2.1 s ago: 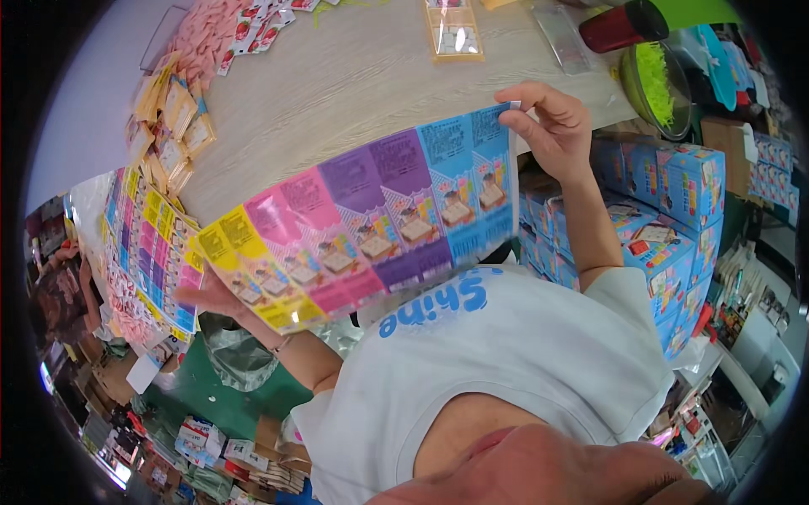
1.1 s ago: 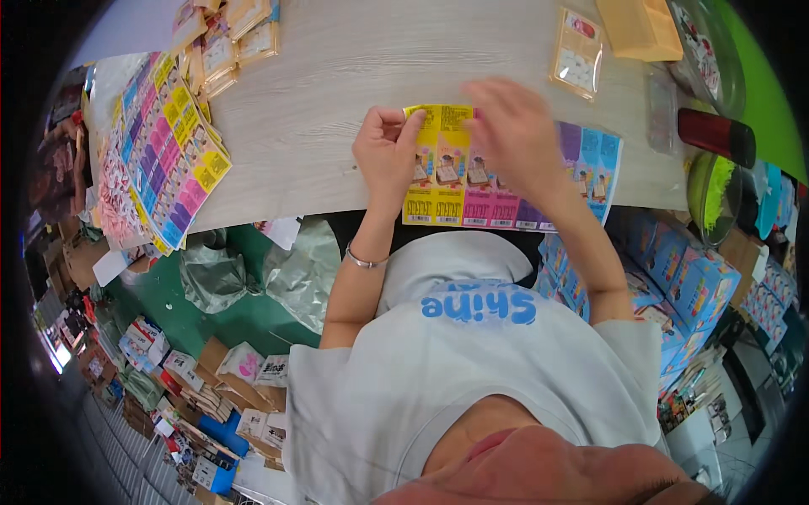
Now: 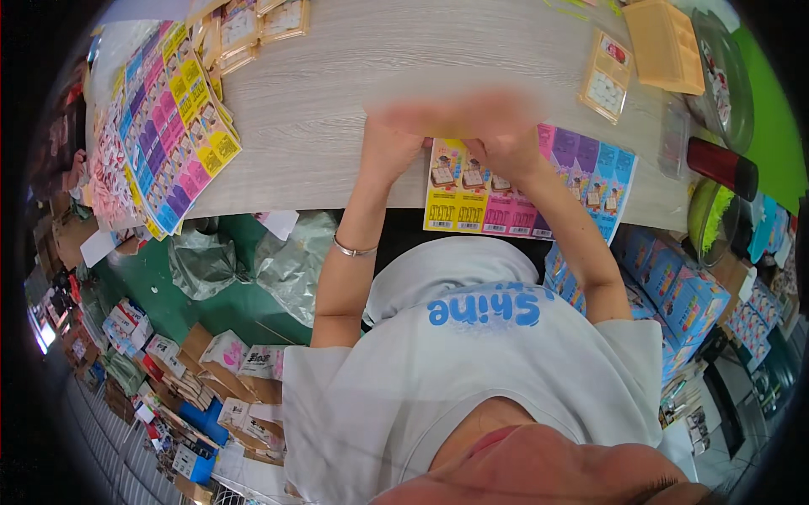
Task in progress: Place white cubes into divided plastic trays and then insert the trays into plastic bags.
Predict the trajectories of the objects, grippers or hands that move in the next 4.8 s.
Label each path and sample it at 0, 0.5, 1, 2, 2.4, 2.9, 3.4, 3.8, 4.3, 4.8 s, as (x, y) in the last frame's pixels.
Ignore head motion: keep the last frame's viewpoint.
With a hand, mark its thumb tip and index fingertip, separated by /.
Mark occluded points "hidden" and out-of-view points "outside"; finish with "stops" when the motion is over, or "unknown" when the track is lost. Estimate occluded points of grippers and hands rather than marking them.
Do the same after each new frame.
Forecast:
multicolored label sheet: (526, 184) (509, 176) (496, 179) stops
yellow label strip: (444, 173) (596, 303) (605, 247) (474, 34) (477, 36) (480, 33) (494, 49) (523, 89) (481, 103) (507, 219)
filled tray with clear lid: (607, 76) (607, 76) (562, 51) (479, 51) (479, 51) (475, 47) (506, 58) (543, 100) (572, 112) (510, 216)
left hand: (435, 104)/(444, 110) (412, 98)/(409, 93) (590, 96)/(594, 48) (451, 47)/(436, 60) (453, 44)/(430, 60) (470, 44)/(431, 42) (471, 62)/(470, 44) (505, 97)/(510, 61) (458, 150)/(446, 124) (480, 220)/(494, 223)
right hand: (460, 123)/(447, 106) (670, 289)/(674, 279) (650, 254)/(659, 237) (500, 26)/(505, 30) (498, 29)/(509, 30) (494, 31)/(514, 28) (553, 44)/(538, 31) (555, 85)/(546, 62) (561, 144)/(567, 116) (522, 243)/(528, 232)

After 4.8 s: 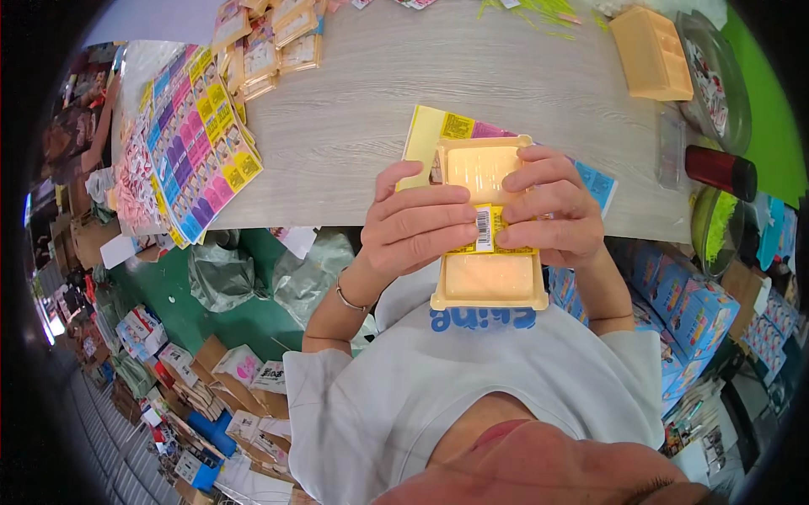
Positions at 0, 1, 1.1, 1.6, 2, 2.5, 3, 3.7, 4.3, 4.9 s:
multicolored label sheet: (506, 134) (488, 168) (479, 154) (489, 180) (495, 186) stops
divided peach plastic tray: hidden hidden hidden hidden (675, 52) (413, 58) (383, 76) (385, 62) (385, 67) (369, 75)
divided peach plastic tray: hidden hidden hidden hidden hidden (673, 51) (682, 30) (455, 63) (448, 69) (436, 61)
divided peach plastic tray: hidden hidden hidden hidden hidden hidden hidden (670, 46) (664, 49) (498, 72)
left hand: (462, 231)/(472, 232) (379, 60)/(365, 25) (446, 163)/(434, 109) (455, 190)/(420, 129) (456, 194)/(425, 131) (409, 53)/(405, 53) (405, 89)/(394, 49) (460, 96)/(447, 46) (450, 113)/(435, 52) (494, 113)/(484, 50)
right hand: (500, 250)/(504, 239) (505, 160)/(509, 110) (493, 146)/(496, 94) (522, 148)/(533, 102) (666, 61)/(670, 67) (613, 65)/(622, 67) (669, 52)/(673, 60) (655, 42)/(659, 38) (659, 49)/(666, 59) (540, 63)/(549, 59)

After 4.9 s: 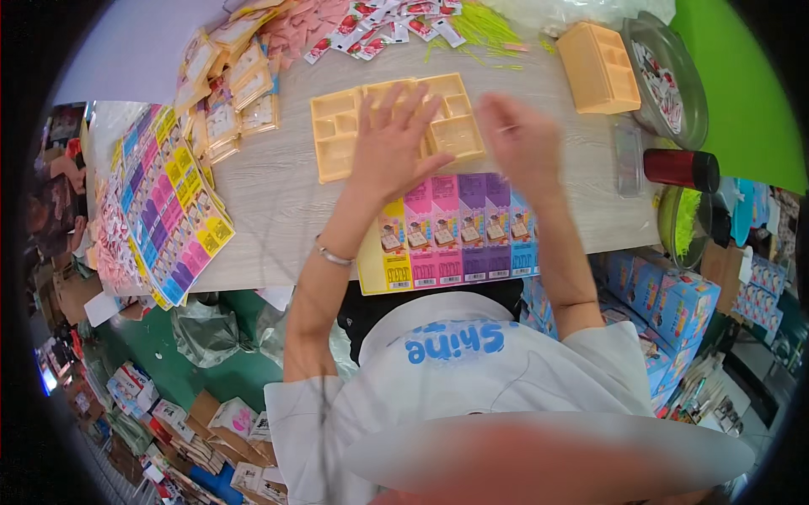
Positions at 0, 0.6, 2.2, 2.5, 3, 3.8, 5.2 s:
divided peach plastic tray: (389, 114) (375, 122) stops
divided peach plastic tray: (450, 117) (445, 115) (423, 112) stops
divided peach plastic tray: (617, 66) (626, 54) (485, 108) (486, 109) (470, 100) stops
divided peach plastic tray: hidden hidden (640, 60) (535, 110) stops
left hand: (449, 158)/(435, 96) (434, 134)/(434, 100) (490, 133)/(488, 98) (492, 133)/(490, 94) (527, 141)/(524, 103) (527, 151)/(520, 114) (531, 157)/(528, 102)
right hand: (489, 105)/(498, 97) (613, 70)/(620, 78) (614, 78)/(620, 87) (526, 117)/(532, 123) outside outside (556, 100)/(557, 96)

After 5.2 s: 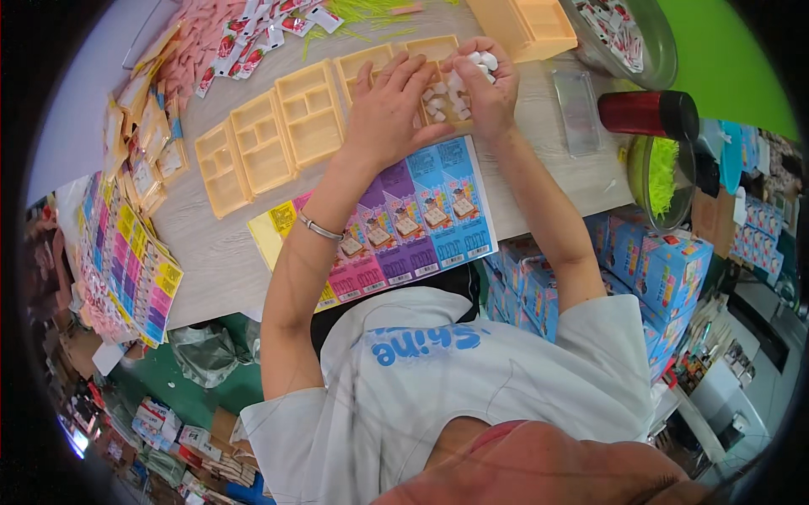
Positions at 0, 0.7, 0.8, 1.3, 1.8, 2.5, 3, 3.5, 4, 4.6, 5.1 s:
handful of white cubes: (478, 68) (499, 94) (498, 91) (473, 110) (490, 124) (477, 115) (497, 108) (506, 111) (477, 108) (524, 82) (482, 80)
left hand: (448, 130)/(431, 69) (465, 163)/(457, 105) (466, 165)/(454, 106) (425, 138)/(430, 99) (439, 116)/(442, 109) (447, 126)/(449, 97) (435, 101)/(434, 83) (446, 98)/(445, 83) (454, 150)/(455, 98) (410, 74)/(402, 60) (381, 90)/(374, 73)
right hand: (458, 59)/(460, 53) (494, 75)/(488, 66) (481, 89)/(479, 78) (450, 115)/(451, 92) (467, 120)/(468, 110) (456, 111)/(459, 97) (471, 104)/(466, 90) (487, 103)/(492, 90) (461, 102)/(460, 87) (530, 75)/(515, 72) (504, 57)/(483, 58)

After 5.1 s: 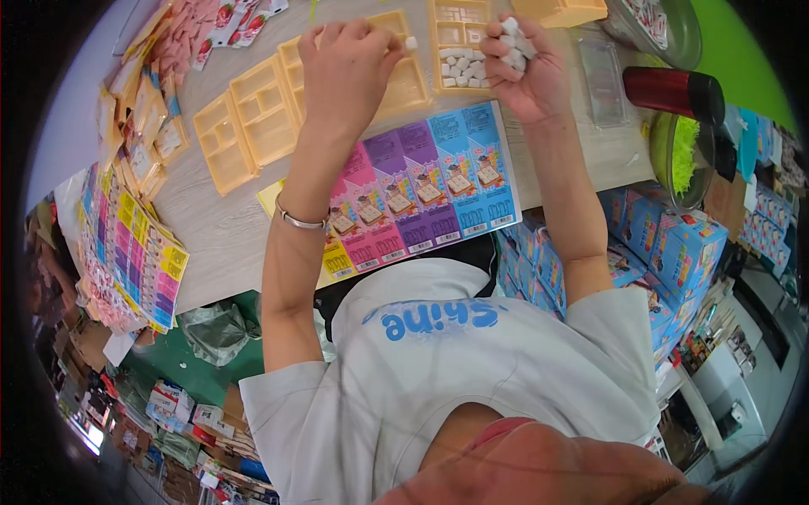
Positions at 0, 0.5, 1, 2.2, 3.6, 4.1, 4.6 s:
divided peach plastic tray: (396, 69) (396, 69) (387, 60) (390, 60) (390, 60) (396, 52) (368, 64)
handful of white cubes: (514, 44) (404, 57) (386, 81) stops
left hand: (401, 51)/(393, 33) (382, 113)/(371, 72) (392, 120)/(379, 77) (368, 109)/(362, 99) (431, 120)/(409, 59) (430, 90)/(414, 52) (408, 93)/(399, 52)
right hand: (534, 22)/(513, 22) (415, 38)/(404, 36) (450, 25)/(430, 19) (394, 135)/(395, 123) unknown

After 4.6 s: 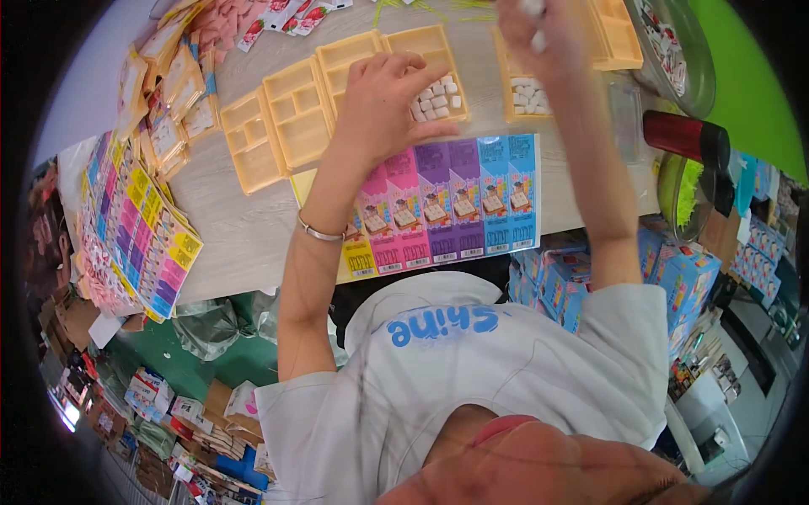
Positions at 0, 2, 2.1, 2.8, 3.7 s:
divided peach plastic tray: (429, 76) (433, 74) (435, 74) (434, 75) (447, 83)
handful of white cubes: (436, 100) (449, 101) (452, 101) (449, 100) (462, 109)
handful of white cubes: (536, 23) (482, 132) (485, 134) (500, 144) hidden
left hand: (462, 111)/(460, 70) (439, 129)/(441, 97) (441, 133)/(443, 97) (466, 166)/(452, 101) (480, 159)/(453, 87)
right hand: outside (458, 122)/(455, 111) (460, 122)/(457, 110) (476, 130)/(464, 118) (530, 73)/(517, 68)

